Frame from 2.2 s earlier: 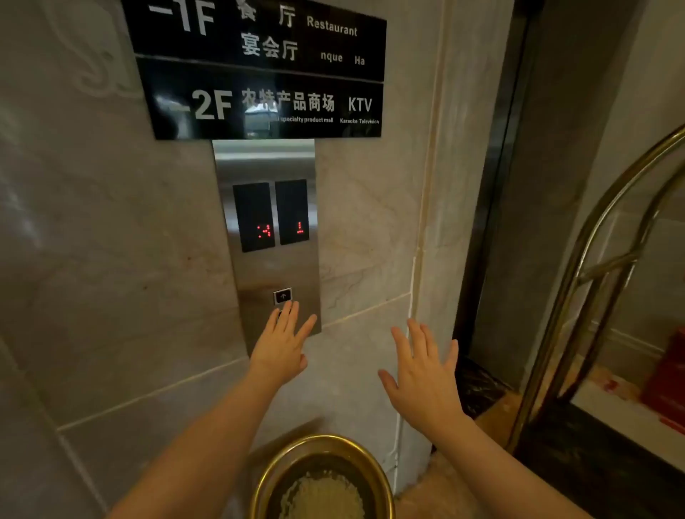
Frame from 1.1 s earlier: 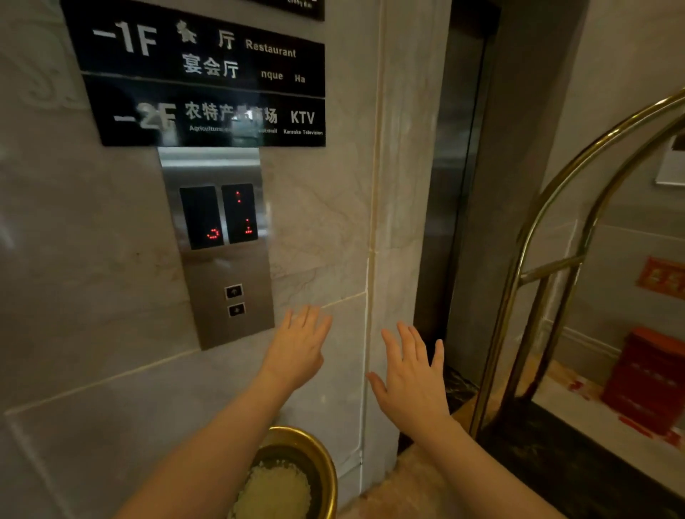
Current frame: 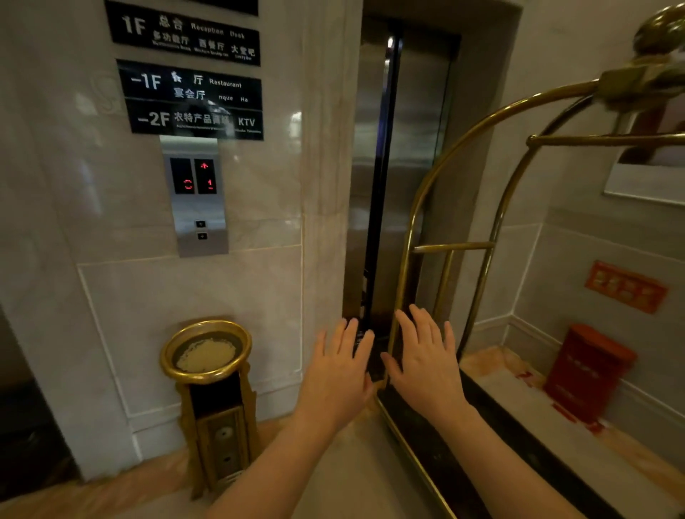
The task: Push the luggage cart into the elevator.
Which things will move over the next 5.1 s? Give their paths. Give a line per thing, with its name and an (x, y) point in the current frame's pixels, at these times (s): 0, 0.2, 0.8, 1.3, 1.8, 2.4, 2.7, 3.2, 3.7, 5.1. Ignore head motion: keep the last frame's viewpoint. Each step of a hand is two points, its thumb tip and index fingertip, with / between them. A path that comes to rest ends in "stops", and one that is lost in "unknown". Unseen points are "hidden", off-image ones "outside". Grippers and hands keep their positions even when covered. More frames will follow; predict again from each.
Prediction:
brass luggage cart: (519, 305) (519, 305) (519, 305) (519, 305) (519, 305) outside (658, 306) (577, 275) (527, 252) (442, 224)
left hand: (373, 368)/(369, 326) (454, 390)/(446, 344) outside outside outside outside outside (598, 336)/(590, 323) (538, 302)/(535, 295) (449, 266)/(448, 256)
right hand: (381, 347)/(399, 305) (455, 374)/(469, 325) outside outside outside outside outside (631, 322)/(624, 321) (567, 296)/(563, 291) (475, 256)/(472, 252)

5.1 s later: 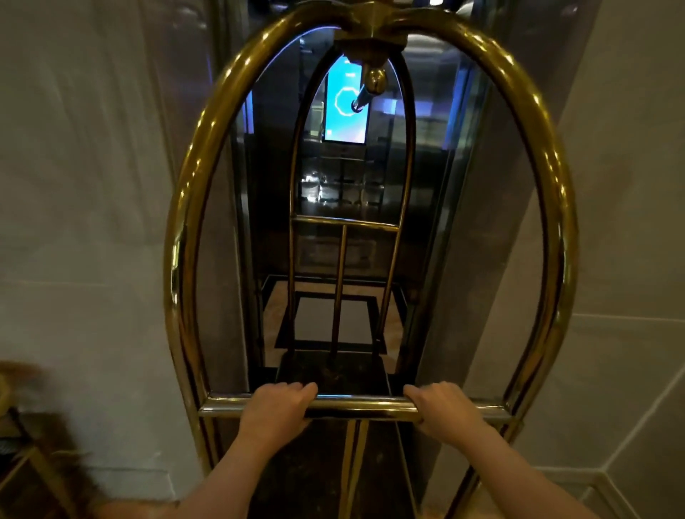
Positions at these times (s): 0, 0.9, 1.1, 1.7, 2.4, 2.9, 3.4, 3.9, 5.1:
brass luggage cart: (348, 310) (350, 276) (347, 271) (347, 249) (347, 233) (345, 226) (343, 225) (346, 216) (343, 209)
left hand: (308, 434)/(309, 408) (317, 344)/(318, 329) (320, 326)/(320, 316) (320, 286)/(323, 276) (325, 262)/(326, 251) (326, 245)/(329, 237) (325, 235)/(328, 229) (327, 225)/(329, 219) (326, 218)/(329, 212)
right hand: (412, 416)/(408, 404) (395, 338)/(394, 328) (391, 322)/(390, 314) (379, 286)/(377, 279) (373, 259)/(372, 254) (371, 246)/(369, 240) (369, 242)/(367, 234) (370, 233)/(367, 224) (363, 219)/(362, 215)

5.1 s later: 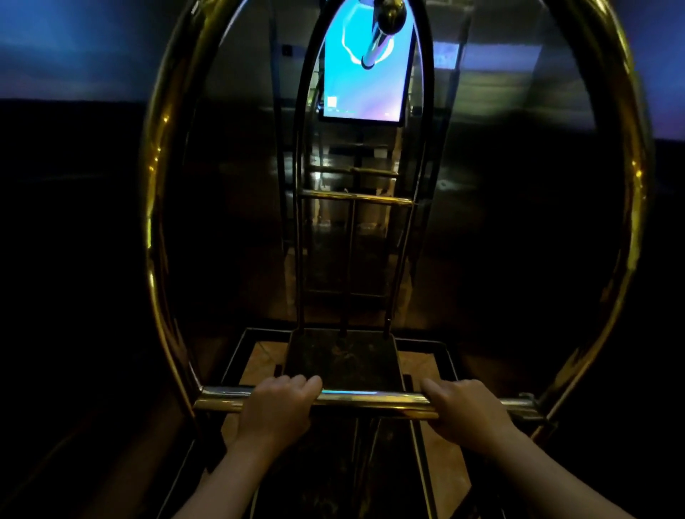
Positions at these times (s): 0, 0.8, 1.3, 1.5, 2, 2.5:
brass luggage cart: (359, 300) (336, 297) (360, 306) (364, 309) (373, 314) (374, 318)
left hand: (297, 420)/(308, 399) (212, 293)/(161, 277) (198, 293)/(154, 275) (199, 294)/(155, 275) (201, 300)/(157, 276) (203, 308)/(158, 278)
right hand: (426, 411)/(421, 392) (441, 422)/(431, 394) (420, 406)/(421, 383) (415, 391)/(418, 370) (556, 313)/(575, 314) (559, 315)/(578, 314)

